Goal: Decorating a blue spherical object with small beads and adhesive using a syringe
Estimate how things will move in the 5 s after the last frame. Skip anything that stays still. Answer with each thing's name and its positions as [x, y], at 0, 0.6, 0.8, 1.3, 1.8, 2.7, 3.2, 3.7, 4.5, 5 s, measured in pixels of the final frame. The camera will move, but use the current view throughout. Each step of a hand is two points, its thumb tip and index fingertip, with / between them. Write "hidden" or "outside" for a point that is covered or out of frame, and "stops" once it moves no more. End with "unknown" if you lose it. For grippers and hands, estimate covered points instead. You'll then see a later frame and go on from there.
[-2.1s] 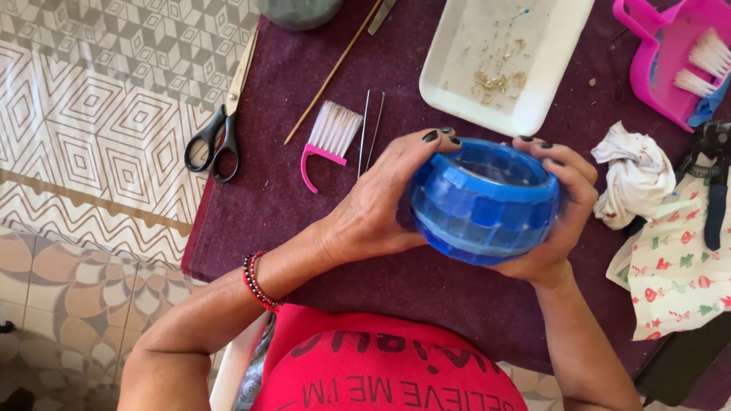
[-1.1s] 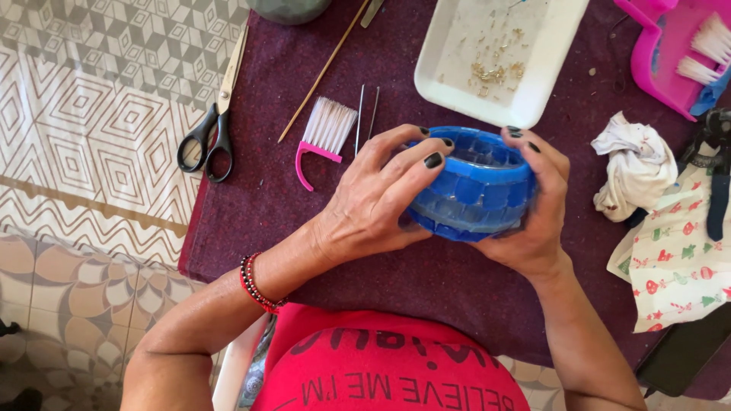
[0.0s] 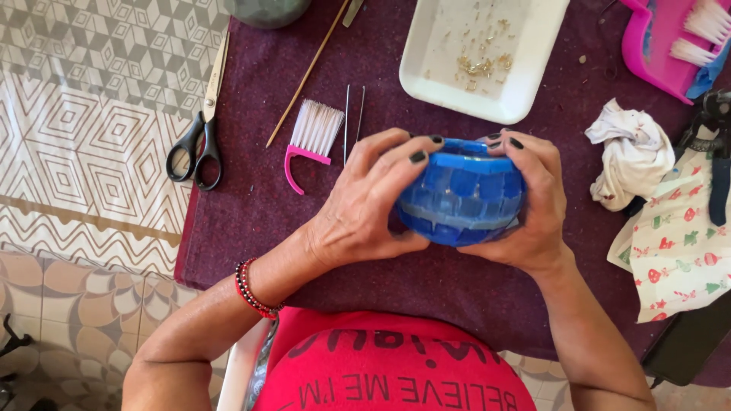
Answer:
blue mosaic glass bowl: [460, 192] [454, 194] [456, 195] [453, 196] [455, 196] [449, 197] [457, 194] [481, 195] [466, 190] [463, 182]
left hand: [436, 227]/[425, 166] [447, 239]/[448, 172] [449, 265]/[452, 181] [431, 208]/[447, 180] [450, 185]/[449, 183] [440, 131]/[442, 132] [446, 236]/[456, 185] [445, 240]/[440, 137] [424, 228]/[429, 137] [427, 228]/[414, 120]
right hand: [451, 242]/[511, 151] [441, 242]/[499, 148] [438, 240]/[496, 151] [435, 238]/[490, 154] [438, 240]/[491, 155] [437, 242]/[488, 156] [444, 242]/[496, 151] [490, 228]/[541, 166] [453, 242]/[556, 131] [464, 243]/[564, 136]

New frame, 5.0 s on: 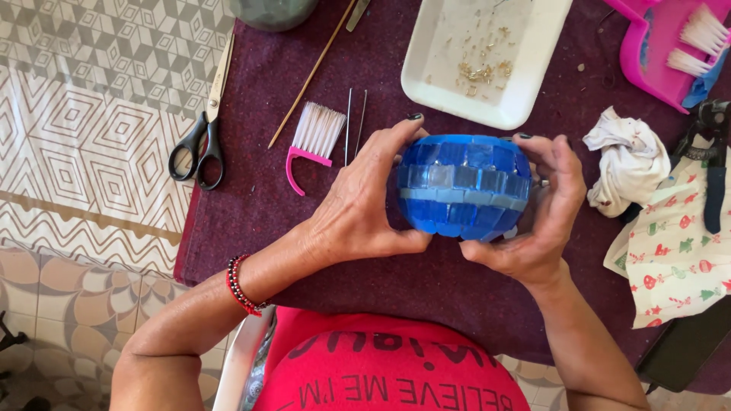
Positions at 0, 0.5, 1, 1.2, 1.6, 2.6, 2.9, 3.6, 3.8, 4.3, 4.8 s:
left hand: [427, 231]/[417, 125] [421, 226]/[420, 125] [431, 225]/[419, 133] [440, 222]/[419, 119] [430, 215]/[417, 126] [426, 226]/[425, 140] [434, 223]/[418, 115] [428, 212]/[410, 116] [429, 218]/[418, 124] [439, 221]/[422, 146] [439, 226]/[418, 156]
right hand: [464, 247]/[563, 143] [453, 231]/[522, 140] [450, 225]/[509, 140] [457, 225]/[517, 142] [456, 223]/[515, 140] [453, 219]/[508, 144] [454, 233]/[513, 142] [458, 235]/[525, 140] [456, 235]/[529, 149] [460, 249]/[538, 164] [462, 253]/[541, 165]

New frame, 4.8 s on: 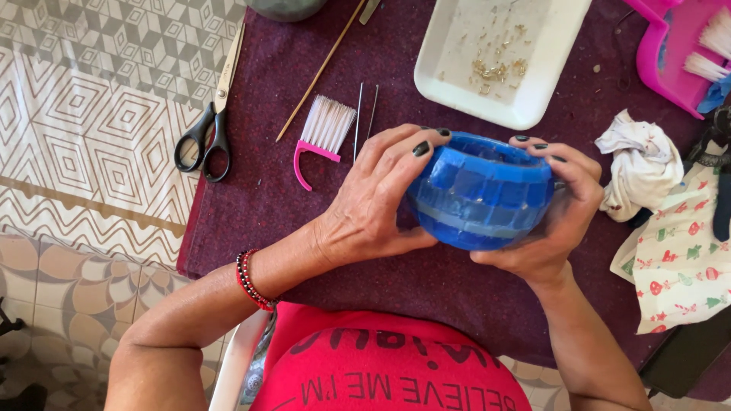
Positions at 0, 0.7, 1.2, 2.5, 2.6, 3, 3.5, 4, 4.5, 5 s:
blue mosaic glass bowl: [481, 191] [479, 203] [470, 190] [484, 214] [480, 211] [474, 191] [471, 181] [478, 186] [474, 195] [472, 201]
left hand: [448, 226]/[431, 154] [454, 243]/[442, 146] [448, 224]/[434, 138] [450, 258]/[447, 150] [451, 253]/[445, 150] [449, 231]/[439, 141] [437, 218]/[430, 183] [445, 231]/[430, 197] [450, 234]/[438, 156] [452, 239]/[445, 147]
right hand: [471, 254]/[555, 167] [475, 266]/[549, 170] [463, 248]/[556, 163] [483, 274]/[551, 185] [472, 273]/[546, 178] [457, 242]/[556, 169] [454, 230]/[526, 202] [460, 219]/[543, 184] [458, 249]/[537, 168] [461, 257]/[533, 165]

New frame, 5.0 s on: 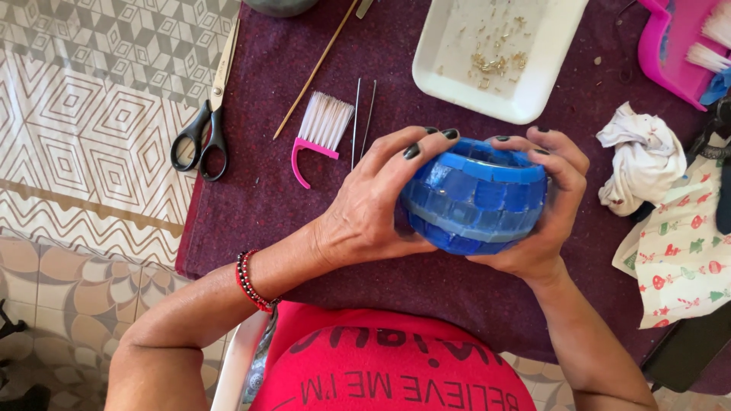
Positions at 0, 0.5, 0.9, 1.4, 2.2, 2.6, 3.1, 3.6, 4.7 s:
blue mosaic glass bowl: [474, 196] [479, 200] [481, 191] [492, 207] [487, 145] [494, 115] [508, 123] [506, 134] [497, 136]
left hand: [454, 235]/[446, 142] [452, 247]/[442, 133] [459, 252]/[442, 126] [454, 252]/[435, 121] [439, 226]/[428, 96] [418, 159]/[454, 109] [408, 109]/[482, 115] [431, 207]/[459, 129] [398, 121]/[473, 127]
right hand: [463, 253]/[535, 159] [472, 261]/[535, 156] [478, 257]/[537, 148] [483, 267]/[558, 166] [465, 186]/[572, 185] [503, 231]/[605, 100] [488, 220]/[598, 126] [485, 232]/[604, 153] [537, 221]/[572, 112]

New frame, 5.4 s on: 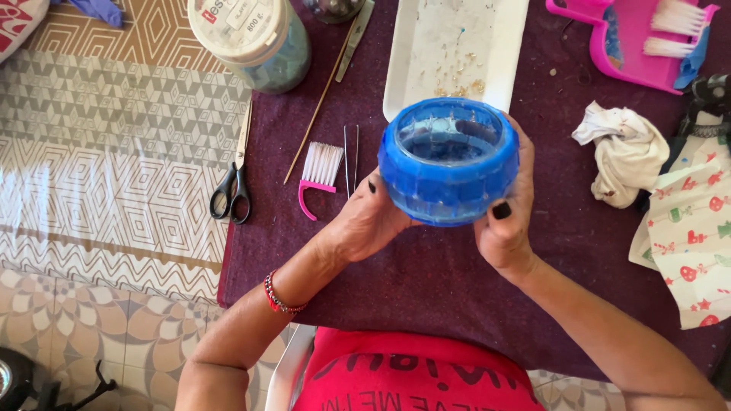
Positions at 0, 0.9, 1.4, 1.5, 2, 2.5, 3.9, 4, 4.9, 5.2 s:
blue mosaic glass bowl: [449, 161] [441, 165] [431, 179] [432, 178] [431, 180] [422, 179] [434, 172] stops
clear plastic syringe: hidden [496, 208] [496, 208] [496, 208] [496, 208] [502, 183] [490, 149] [488, 150] [511, 185] [505, 191]
left hand: [377, 173]/[419, 150] [378, 192]/[407, 149] [410, 207]/[390, 146] [408, 208]/[393, 147] [417, 209]/[397, 155] [408, 212]/[387, 154] [417, 198]/[414, 138] [417, 198]/[414, 138] [418, 207]/[416, 139] [419, 206]/[416, 140]
right hand: [502, 203]/[499, 118] [440, 208]/[490, 131] [431, 213]/[467, 149] [433, 212]/[464, 150] [472, 222]/[523, 132] [501, 200]/[502, 180] [520, 130]/[538, 164] [516, 133]/[535, 166] [459, 222]/[528, 205] [478, 179]/[526, 207]

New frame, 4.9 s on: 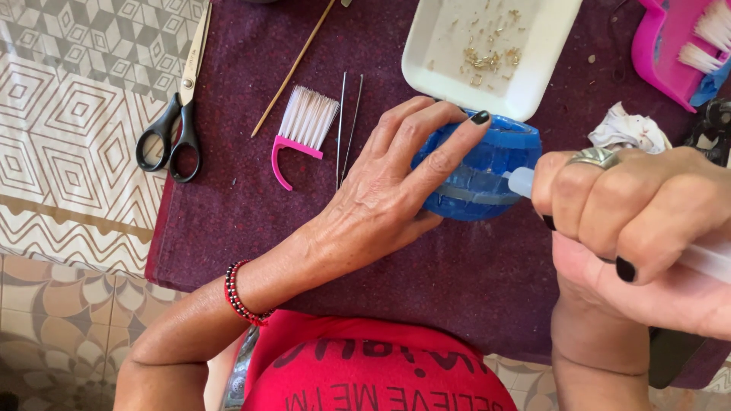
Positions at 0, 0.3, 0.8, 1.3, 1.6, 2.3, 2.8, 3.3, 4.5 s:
blue mosaic glass bowl: [477, 166] [477, 165] [477, 165] [478, 165] [476, 164] [474, 172] [475, 163] [477, 158] [476, 151]
clear plastic syringe: [628, 225] [625, 233] [626, 233] [665, 189] [703, 199] [512, 226] stops
left hand: [438, 200]/[478, 123] [439, 198]/[477, 124] [440, 198]/[478, 123] [440, 192]/[479, 125] [432, 199]/[472, 128] [441, 205]/[461, 152] [448, 197]/[467, 152] [444, 193]/[462, 150] [432, 179]/[466, 157]
right hand: [530, 251]/[656, 259] [595, 212]/[639, 255] [634, 252]/[639, 275] outside outside/[729, 202] [538, 166]/[532, 145] [560, 38]/[545, 28] [543, 68]/[523, 60] [531, 23]/[502, 21]

